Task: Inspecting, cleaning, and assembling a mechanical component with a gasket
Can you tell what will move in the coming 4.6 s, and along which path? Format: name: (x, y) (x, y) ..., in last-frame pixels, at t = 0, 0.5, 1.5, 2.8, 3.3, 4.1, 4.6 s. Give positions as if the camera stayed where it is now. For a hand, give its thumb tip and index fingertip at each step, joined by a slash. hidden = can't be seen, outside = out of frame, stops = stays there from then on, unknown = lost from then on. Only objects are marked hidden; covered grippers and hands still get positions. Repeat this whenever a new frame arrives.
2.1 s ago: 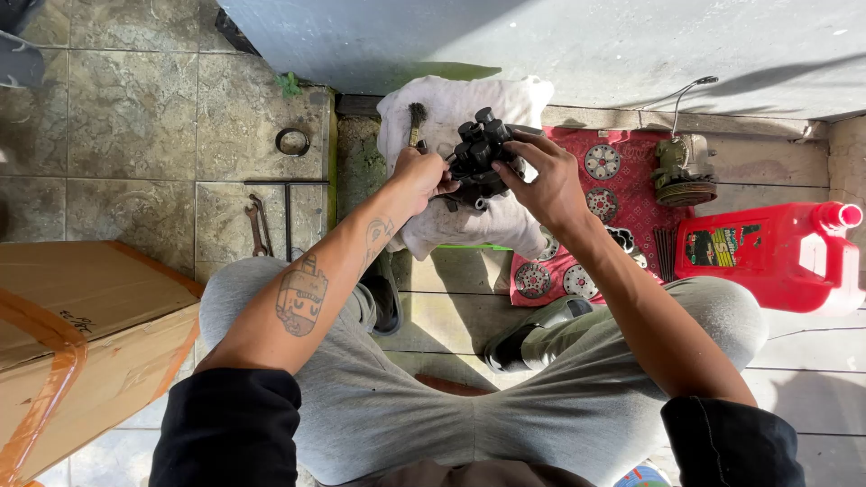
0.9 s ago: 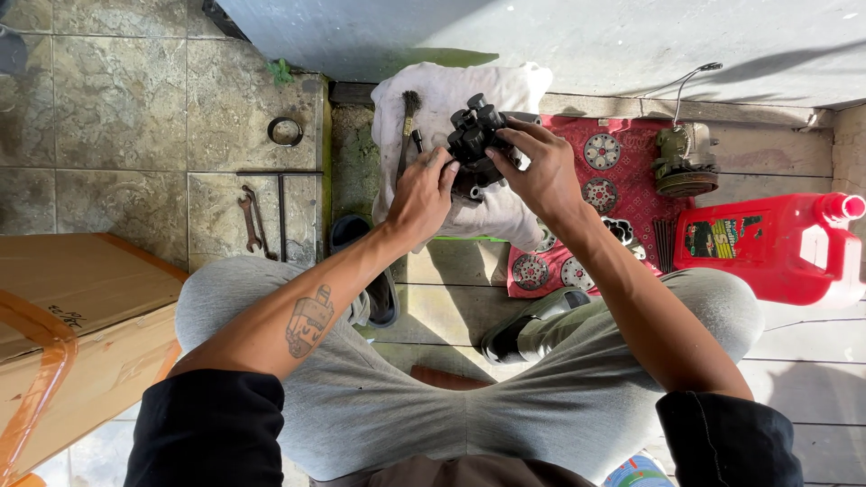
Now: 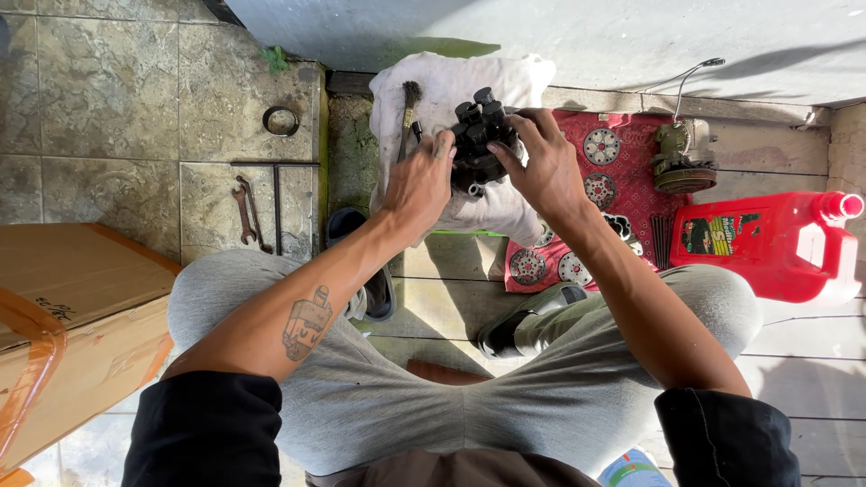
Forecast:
black ring gasket: hidden (475, 135) (552, 112) (560, 92) (531, 111) (537, 91) (549, 82)
dark metal compressor piston assembly: (479, 142) (480, 142) (530, 133) stops
left hand: (449, 148)/(451, 144) (448, 143)/(444, 139) (520, 150)/(494, 120) (417, 142)/(395, 128) (502, 98)/(506, 98) (453, 201)/(443, 196) (440, 208)/(430, 217)
right hand: (493, 142)/(507, 116) (483, 143)/(512, 109) (544, 156)/(564, 110) (587, 117)/(578, 113) (559, 130)/(550, 125) (550, 131)/(548, 130) (564, 129)/(558, 131)

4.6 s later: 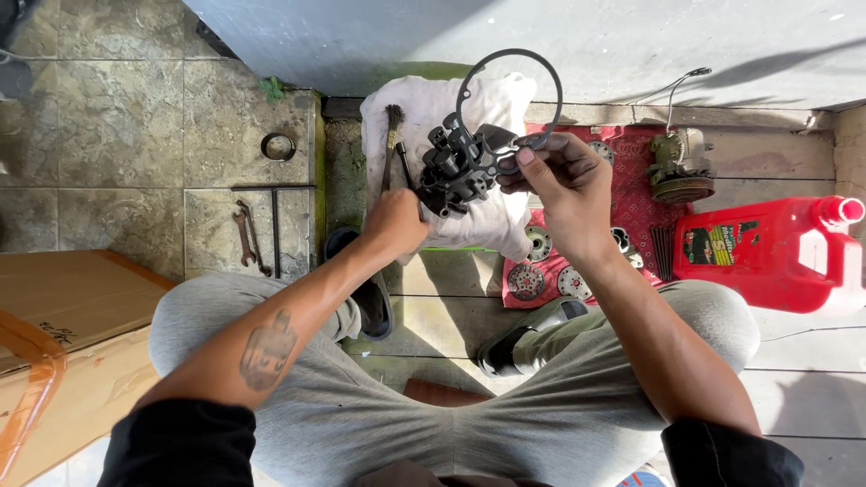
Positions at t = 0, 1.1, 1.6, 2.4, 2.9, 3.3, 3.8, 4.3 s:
black ring gasket: (509, 104) (534, 145) (534, 144) (527, 147) (524, 140) (540, 127) (530, 134) (541, 141)
left hand: (429, 228)/(419, 237) (481, 148)/(481, 150) (480, 145)/(487, 161) (473, 156)/(474, 154) (464, 143)/(476, 159) (484, 155)/(492, 157) (471, 155)/(475, 158) (477, 159)/(483, 159)
right hand: (527, 148)/(524, 150) (503, 179)/(499, 172) (519, 192)/(513, 190) (515, 188)/(511, 198) (522, 184)/(512, 192) (517, 173)/(506, 181) (521, 184)/(512, 191) (512, 186)/(503, 203)

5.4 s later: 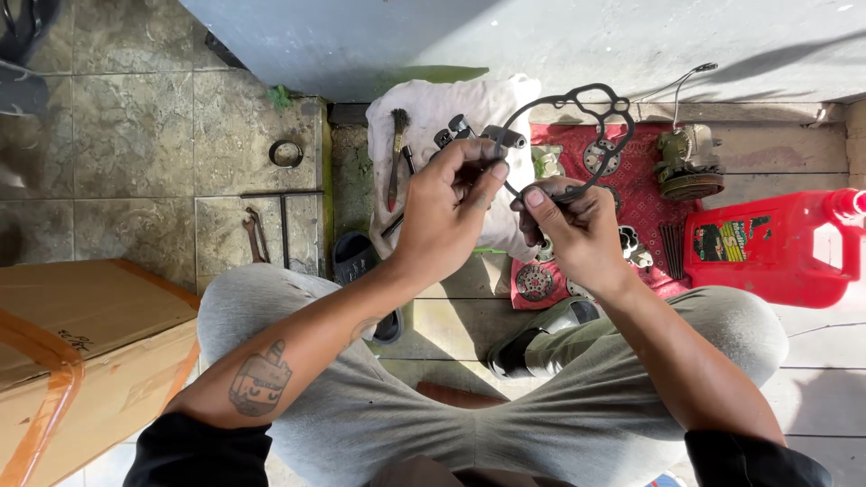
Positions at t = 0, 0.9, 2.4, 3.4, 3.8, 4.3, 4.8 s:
black ring gasket: (562, 143) (550, 149) (546, 151) (547, 153) (540, 159) (555, 149) (546, 151)
left hand: (501, 165)/(502, 161) (487, 162)/(501, 121) (461, 138)/(468, 120) (494, 174)/(494, 150) (497, 190)/(496, 173) (511, 183)/(506, 136) (463, 136)/(463, 127)
right hand: (535, 191)/(526, 219) (533, 201)/(527, 231) (535, 200)/(526, 225) (536, 209)/(527, 231) (536, 212)/(522, 233) (541, 191)/(527, 224) (544, 187)/(538, 227)

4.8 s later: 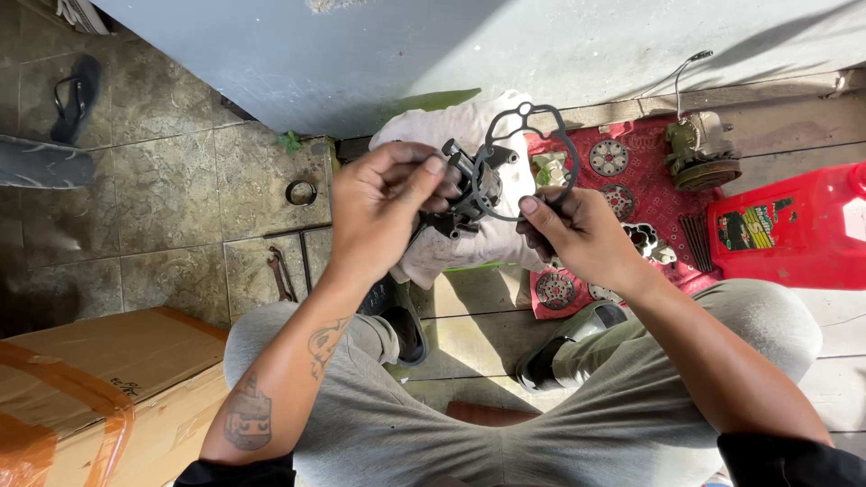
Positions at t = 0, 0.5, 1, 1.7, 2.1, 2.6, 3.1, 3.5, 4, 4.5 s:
black ring gasket: (525, 164) (524, 164) (508, 155) (517, 172) (511, 174) (514, 181) (530, 184) (515, 194) (505, 196) (501, 198)
left hand: (437, 163)/(437, 154) (450, 189)/(440, 138) (473, 197)/(474, 198) (463, 183)/(464, 183) (451, 174)/(455, 178) (442, 173)/(450, 171) (456, 177)/(453, 152) (471, 195)/(461, 190) (468, 205)/(459, 185) (467, 204)/(461, 187)
right hand: (528, 199)/(529, 238) (528, 199)/(528, 236) (521, 208)/(510, 218) (531, 202)/(526, 241) (528, 204)/(521, 237) (521, 212)/(507, 237) (537, 194)/(521, 222) (541, 186)/(522, 216) (541, 185)/(518, 203) (536, 190)/(514, 206)

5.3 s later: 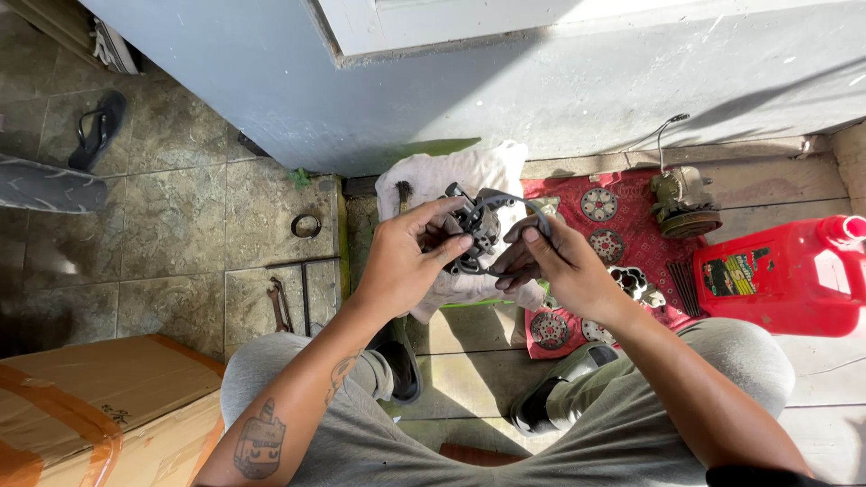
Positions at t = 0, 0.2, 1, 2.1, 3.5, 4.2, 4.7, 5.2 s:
black ring gasket: (501, 237) (495, 242) (506, 221) (514, 232) (515, 230) (515, 223) (512, 226) (526, 222)
left hand: (468, 242)/(462, 202) (461, 242)/(465, 224) (480, 234)/(480, 240) (486, 258)/(479, 252) (479, 244)/(476, 236) (477, 231)/(470, 212) (481, 244)/(486, 234) (488, 237)/(486, 235)
right hand: (533, 229)/(510, 240) (533, 232)/(510, 243) (525, 236)/(512, 230) (528, 246)/(512, 238) (535, 244)/(518, 232) (522, 252)/(517, 231) (515, 253)/(503, 250) (528, 244)/(514, 244)

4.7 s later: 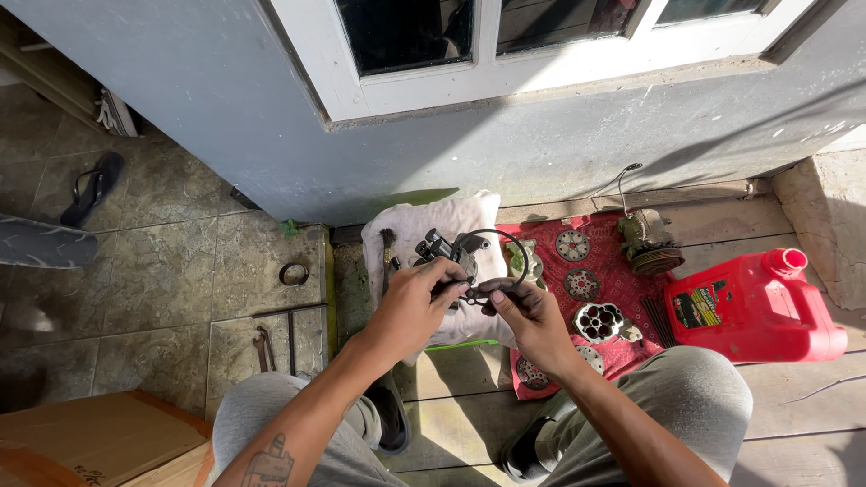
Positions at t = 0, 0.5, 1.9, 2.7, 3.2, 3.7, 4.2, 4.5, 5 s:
black ring gasket: (489, 268) (501, 264) (499, 256) (501, 256) (482, 287) (477, 294) (473, 310) (472, 314) (473, 302)
left hand: (461, 285)/(464, 275) (466, 279)/(464, 277) (462, 276)/(463, 267) (472, 278)/(468, 276) (446, 266)/(443, 259) (457, 273)/(455, 265) (465, 281)/(462, 277) (466, 287)/(462, 281) (469, 276)/(463, 270)
right hand: (493, 293)/(482, 290) (504, 284)/(491, 284) (506, 286)/(501, 263) (503, 286)/(491, 280) (515, 281)/(507, 260) (506, 287)/(503, 259) (496, 297)/(487, 274) (494, 306)/(481, 281) (492, 302)/(481, 268)

